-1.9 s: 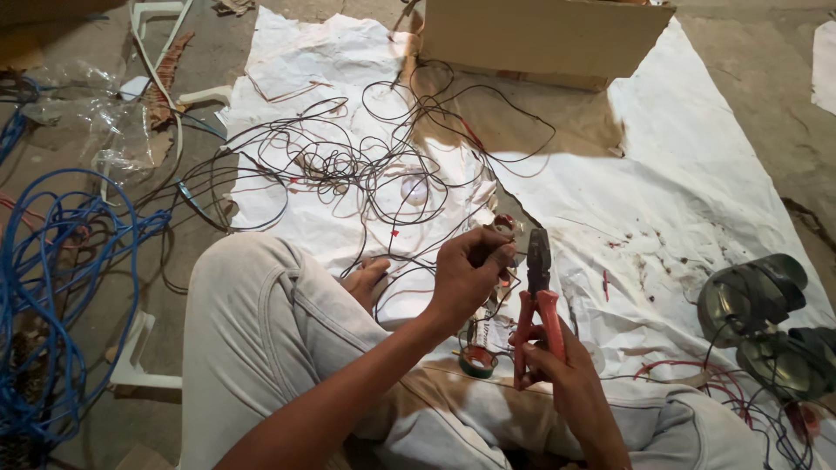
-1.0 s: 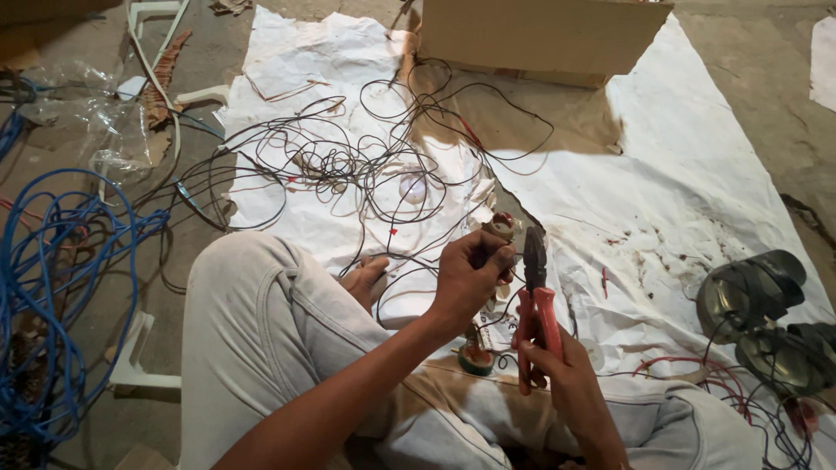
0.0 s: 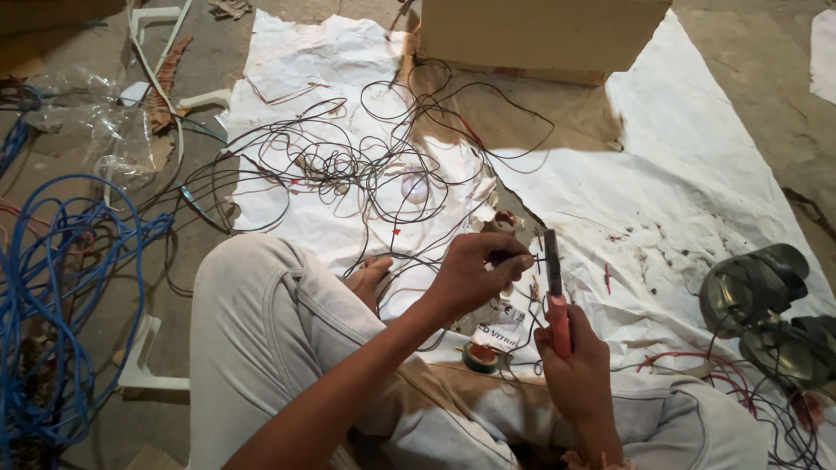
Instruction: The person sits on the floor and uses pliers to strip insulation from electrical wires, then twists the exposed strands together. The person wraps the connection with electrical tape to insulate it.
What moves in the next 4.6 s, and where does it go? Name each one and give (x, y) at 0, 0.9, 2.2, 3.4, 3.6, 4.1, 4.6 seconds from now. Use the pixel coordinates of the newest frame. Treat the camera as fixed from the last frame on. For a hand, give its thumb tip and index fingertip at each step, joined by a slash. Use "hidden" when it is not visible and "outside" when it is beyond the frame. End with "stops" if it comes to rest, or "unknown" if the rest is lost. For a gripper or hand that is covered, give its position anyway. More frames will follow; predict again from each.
red-handled pliers: (556, 295) (609, 289) (610, 304) (619, 263) (600, 270) (610, 281) (596, 281)
thin black wire pair: (534, 260) (559, 296) (559, 312) (548, 281) (540, 284) stops
left hand: (526, 263)/(527, 262) (549, 298)/(550, 299) (558, 315)/(548, 315) (533, 289)/(535, 286) (527, 294)/(520, 292) (525, 287)/(519, 292) (529, 285)/(525, 299)
right hand: (541, 335)/(549, 315) (573, 315)/(581, 292) (566, 314)/(586, 312) (571, 275)/(596, 261) (558, 267)/(583, 270) (562, 299)/(582, 278) (561, 286)/(573, 292)

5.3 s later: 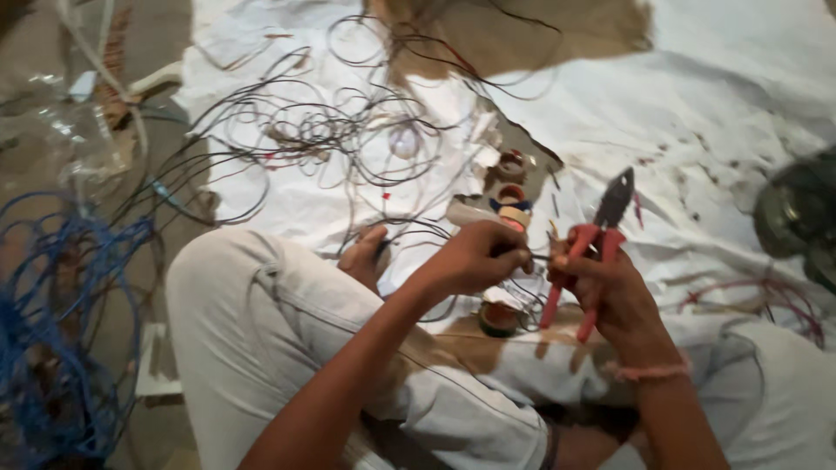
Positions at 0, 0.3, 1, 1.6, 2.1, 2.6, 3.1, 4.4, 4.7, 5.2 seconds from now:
red-handled pliers: (597, 240) (612, 236) (550, 259) (521, 267) (525, 264) (537, 262) (535, 263) (567, 250) (601, 237) (505, 243)
thin black wire pair: (538, 257) (542, 261) (497, 196) (500, 207) (499, 229) (516, 221) (515, 224) (526, 248) (548, 295) (414, 237)
left hand: (521, 259)/(521, 269) (523, 262)/(523, 263) (494, 202)/(489, 208) (500, 210)/(486, 214) (499, 242)/(501, 232) (511, 234)/(509, 230) (509, 234)/(513, 229) (468, 318)/(482, 357) (550, 375)/(562, 375) (239, 186)/(249, 28)
right hand: (567, 257)/(571, 237) (572, 262)/(582, 238) (535, 283)/(540, 274) (514, 297)/(509, 276) (517, 301)/(518, 283) (516, 300)/(515, 275) (521, 297)/(509, 255) (546, 281)/(541, 277) (570, 247)/(573, 270) (498, 287)/(495, 275)

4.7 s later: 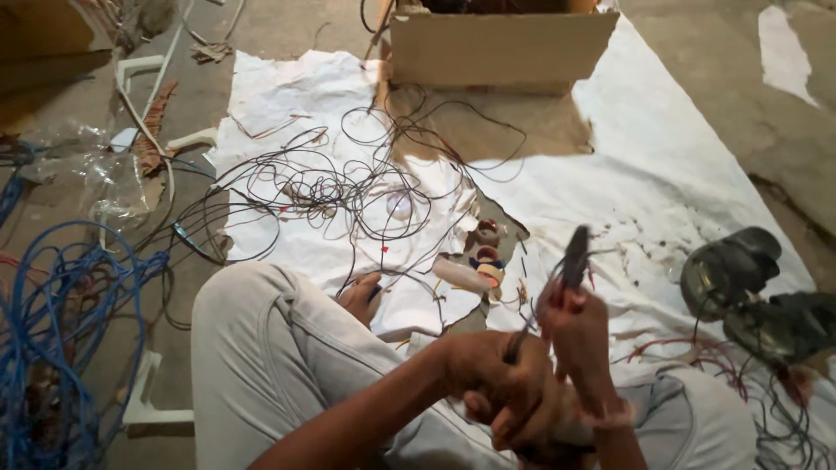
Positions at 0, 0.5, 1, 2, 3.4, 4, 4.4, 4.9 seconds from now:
red-handled pliers: (570, 281) (497, 280) (518, 294) (518, 322) (401, 260) (568, 280) (586, 292) (573, 277)
thin black wire pair: (529, 321) (449, 241) (479, 262) (515, 282) (437, 221) (433, 209) (465, 224) (478, 247)
left hand: (531, 389)/(540, 392) (342, 193)/(359, 100) (486, 238)/(484, 215) (532, 295)/(505, 304) (405, 190)/(407, 213) (433, 202)/(431, 229) (468, 216)/(474, 236) (495, 237)/(483, 261)
right hand: (545, 287)/(547, 307) (487, 314)/(485, 304) (515, 327)/(520, 305) (518, 332)/(522, 319) (470, 227)/(462, 236) (571, 276)/(577, 286) (538, 271)/(544, 262) (525, 258)/(520, 251)

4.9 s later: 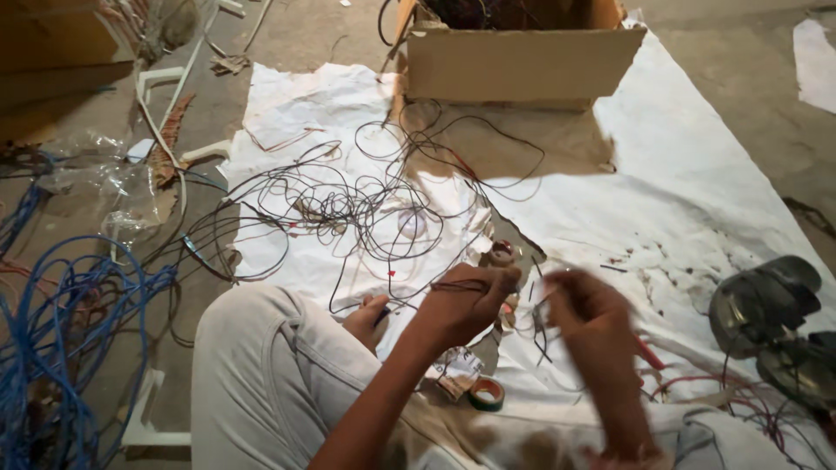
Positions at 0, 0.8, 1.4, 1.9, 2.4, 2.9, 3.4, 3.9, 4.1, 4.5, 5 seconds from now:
thin black wire pair: (496, 278) (518, 257) (512, 266) (544, 307) (563, 311) (559, 314) (563, 299) (529, 293) (521, 309) (524, 282) (493, 280)
left hand: (516, 269)/(502, 292) (480, 229)/(513, 286) (456, 222)/(521, 265) (503, 313)/(499, 325) (553, 342)/(541, 330) (524, 343)/(526, 343) (567, 336)/(565, 312) (494, 310)/(499, 308) (495, 341)/(492, 340) (493, 323)/(490, 307) (475, 247)/(491, 258)
right hand: (546, 288)/(542, 281) (565, 295)/(556, 274) (525, 293)/(505, 294) (597, 276)/(580, 285) (609, 282)/(596, 281) (609, 284)/(605, 266) (588, 278)/(594, 265) (583, 290)/(577, 267) (568, 280)/(535, 281) (539, 282)/(532, 285) (500, 311)/(499, 297)

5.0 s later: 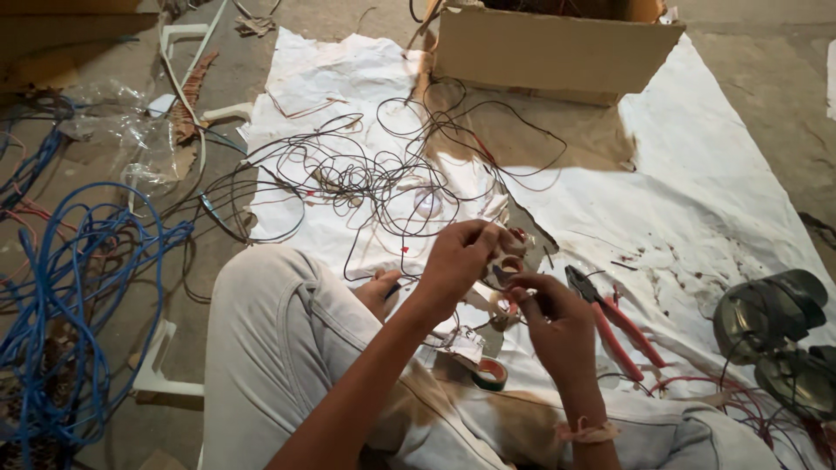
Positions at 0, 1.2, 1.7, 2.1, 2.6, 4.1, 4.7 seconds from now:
thin black wire pair: (512, 261) (542, 268) (543, 273) (541, 271) (536, 274) (529, 277) (540, 276)
left hand: (497, 227)/(511, 240) (522, 280)/(520, 262) (537, 288)/(530, 287) (536, 285)/(533, 268) (530, 281)/(525, 271) (519, 278)/(518, 270) (509, 282)/(518, 272)
right hand: (517, 292)/(516, 279) (565, 275)/(561, 267) (563, 273)/(550, 269) (557, 277)/(547, 268) (550, 274)/(539, 270) (547, 270)/(532, 281) (549, 279)/(552, 273)

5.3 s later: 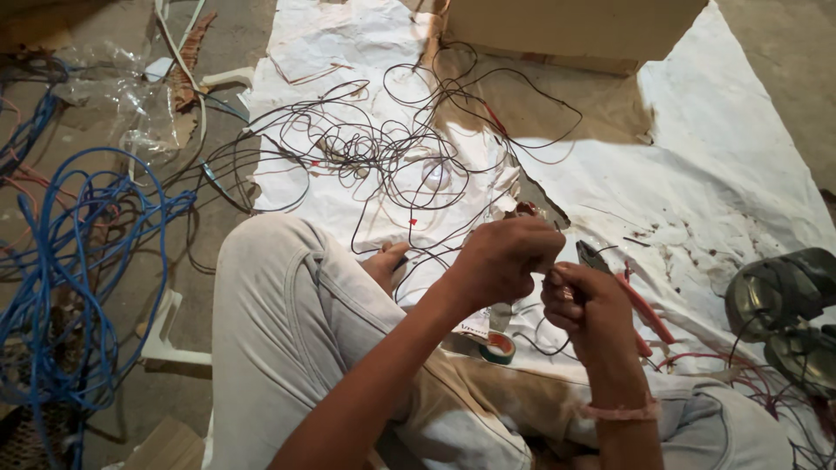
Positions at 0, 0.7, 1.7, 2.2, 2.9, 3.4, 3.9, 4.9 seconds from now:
thin black wire pair: (551, 268) (549, 265) (542, 258) (545, 262) (540, 254) (540, 253) (544, 258) (547, 259)
left hand: (528, 267)/(529, 260) (530, 266)/(532, 257) (522, 262)/(524, 252) (523, 265)/(526, 253) (518, 262)/(520, 247) (522, 253)/(533, 240) stops
right hand: (561, 267)/(561, 289) (561, 260)/(549, 273) (542, 282)/(542, 268) (556, 268)/(551, 269) (547, 269)/(546, 251) (542, 277)/(539, 257) (565, 252)/(554, 261) (564, 269)/(552, 274)

